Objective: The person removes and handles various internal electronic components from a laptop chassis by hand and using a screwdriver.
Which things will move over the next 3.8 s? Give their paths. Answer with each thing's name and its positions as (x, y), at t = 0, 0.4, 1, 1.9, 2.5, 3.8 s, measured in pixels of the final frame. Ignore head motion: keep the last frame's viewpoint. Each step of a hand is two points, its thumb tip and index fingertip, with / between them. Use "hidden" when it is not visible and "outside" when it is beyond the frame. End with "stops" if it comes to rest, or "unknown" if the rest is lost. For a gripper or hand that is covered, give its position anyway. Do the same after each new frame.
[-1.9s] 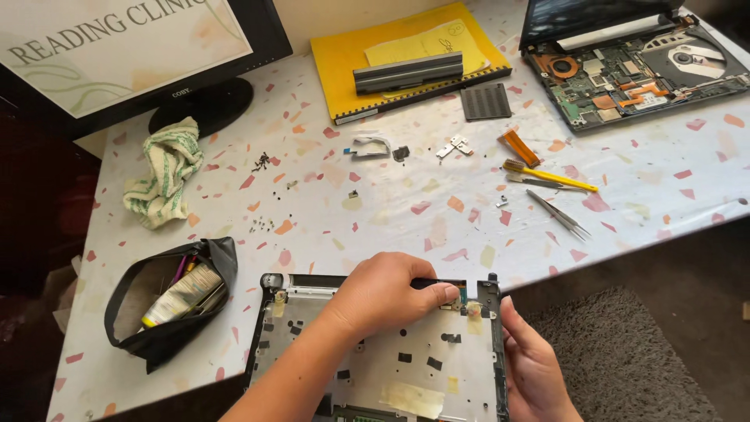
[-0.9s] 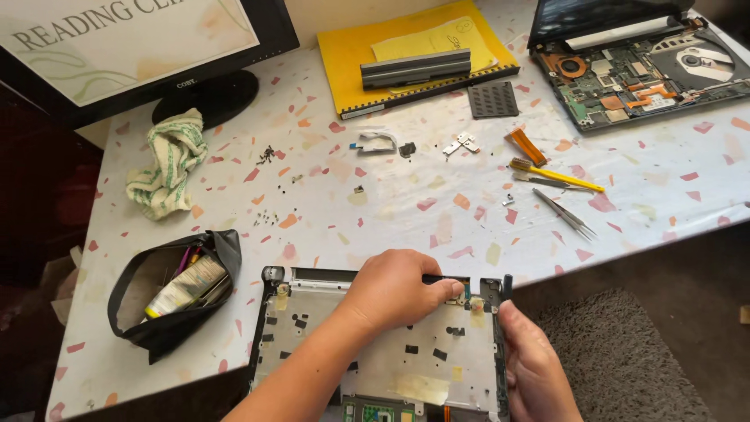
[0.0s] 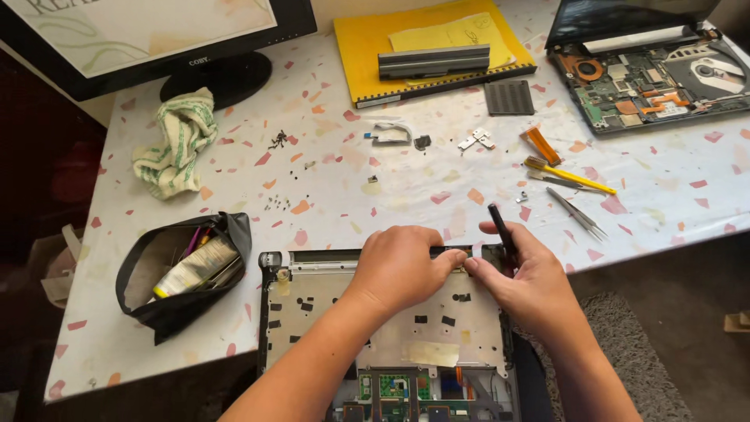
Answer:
black precision screwdriver: (505, 236) (506, 236) (505, 234) (474, 216) (529, 162) (496, 146)
left hand: (457, 253)/(440, 258) (454, 252)/(442, 252) (440, 253)/(437, 253) (430, 241)/(418, 241) (434, 243)/(421, 242) (436, 242)/(425, 241)
right hand: (471, 262)/(480, 230) (472, 265)/(479, 234) (470, 264)/(478, 233) (447, 239)/(457, 212) (513, 180)/(510, 169) (465, 150)/(468, 149)

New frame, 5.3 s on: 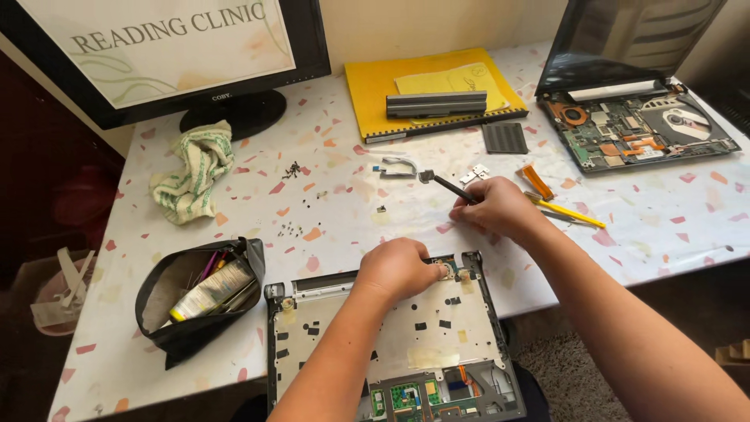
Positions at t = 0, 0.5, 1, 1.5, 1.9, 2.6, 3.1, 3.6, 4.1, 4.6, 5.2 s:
black precision screwdriver: (459, 192) (503, 161) (495, 193) (492, 193) (492, 196) (520, 224) (508, 250) stops
right hand: (455, 218)/(456, 214) (494, 172)/(486, 164) (469, 203)/(474, 197) (468, 204)/(473, 199) (468, 206)/(473, 199) (479, 236)/(488, 229) (474, 261)/(480, 255) stops

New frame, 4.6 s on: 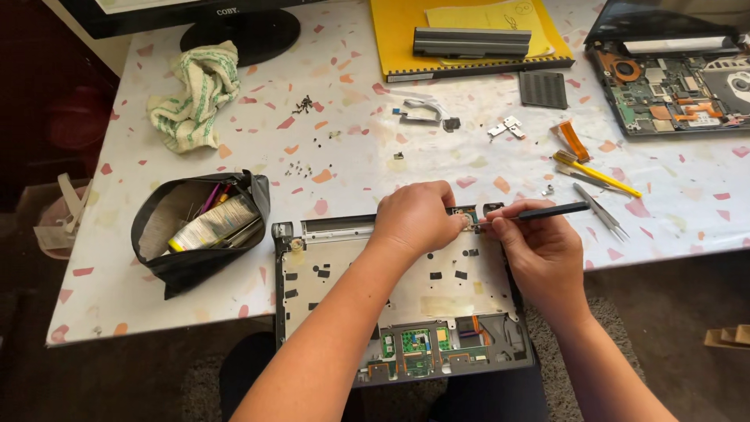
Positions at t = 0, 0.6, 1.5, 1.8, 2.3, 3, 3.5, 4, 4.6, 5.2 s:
black precision screwdriver: (536, 213) (535, 213) (501, 292) (494, 296) (538, 215) (502, 204) (494, 210) (503, 209) (501, 208) (510, 215)
right hand: (497, 219)/(504, 215) (497, 220)/(503, 216) (480, 261)/(471, 252) (480, 266)/(469, 253) (497, 223)/(516, 207) (482, 216)/(520, 170) (480, 221)/(515, 180) (518, 210)/(509, 181) (515, 206)/(513, 171) (506, 215)/(503, 189)

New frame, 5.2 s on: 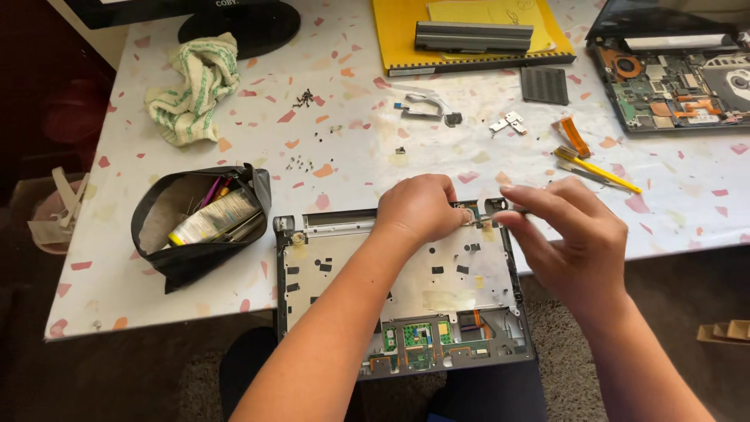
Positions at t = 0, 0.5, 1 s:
black precision screwdriver: (513, 211) (560, 192) (558, 200)
left hand: (468, 217)/(451, 208) (451, 209)/(448, 215) (456, 202)/(442, 218)
right hand: (508, 211)/(506, 185) (536, 202)/(585, 146) (535, 201)/(534, 182)

